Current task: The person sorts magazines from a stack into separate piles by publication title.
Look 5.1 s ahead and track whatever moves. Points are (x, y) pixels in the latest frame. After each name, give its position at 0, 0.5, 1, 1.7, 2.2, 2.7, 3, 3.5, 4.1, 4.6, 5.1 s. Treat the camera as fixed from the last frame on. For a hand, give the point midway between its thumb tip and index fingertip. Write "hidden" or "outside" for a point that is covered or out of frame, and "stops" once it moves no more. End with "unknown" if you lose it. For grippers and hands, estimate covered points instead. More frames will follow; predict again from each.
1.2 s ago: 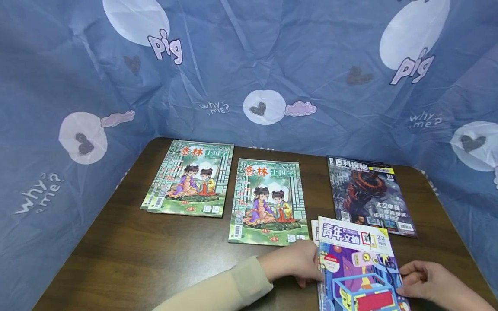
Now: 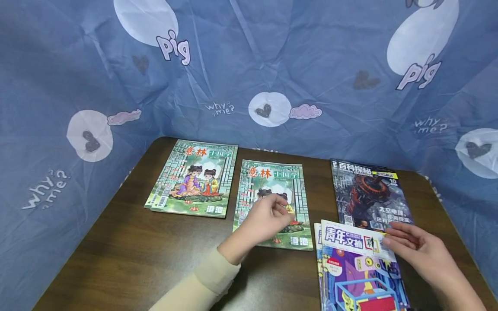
left hand: (287, 209) (263, 191) (246, 185) (241, 188) (240, 187) (241, 189) (241, 187) (242, 187) (240, 184) (244, 189) (246, 192)
right hand: (375, 225) (348, 202) (322, 187) (312, 189) (310, 189) (306, 190) (302, 193) (299, 199) stops

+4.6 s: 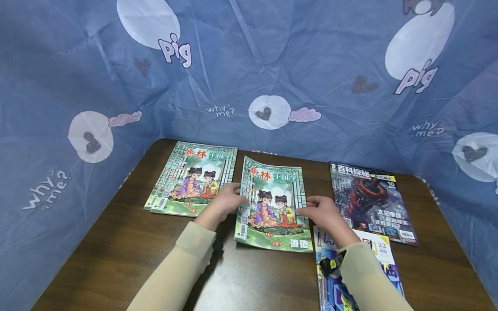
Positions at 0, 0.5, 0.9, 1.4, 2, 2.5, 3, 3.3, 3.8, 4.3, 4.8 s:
green illustrated magazine with two girls on the cover: (273, 205) (274, 204) (274, 203) (275, 196) (269, 196) (258, 195) (243, 192) (233, 190) (219, 185) (210, 182) (205, 181)
left hand: (244, 191) (246, 194) (244, 188) (240, 185) (233, 185) (224, 185) (209, 182) (201, 180) (190, 179) (182, 174) (178, 173)
right hand: (297, 202) (297, 202) (297, 202) (298, 199) (293, 196) (284, 193) (266, 191) (256, 188) (245, 183) (237, 178) (230, 178)

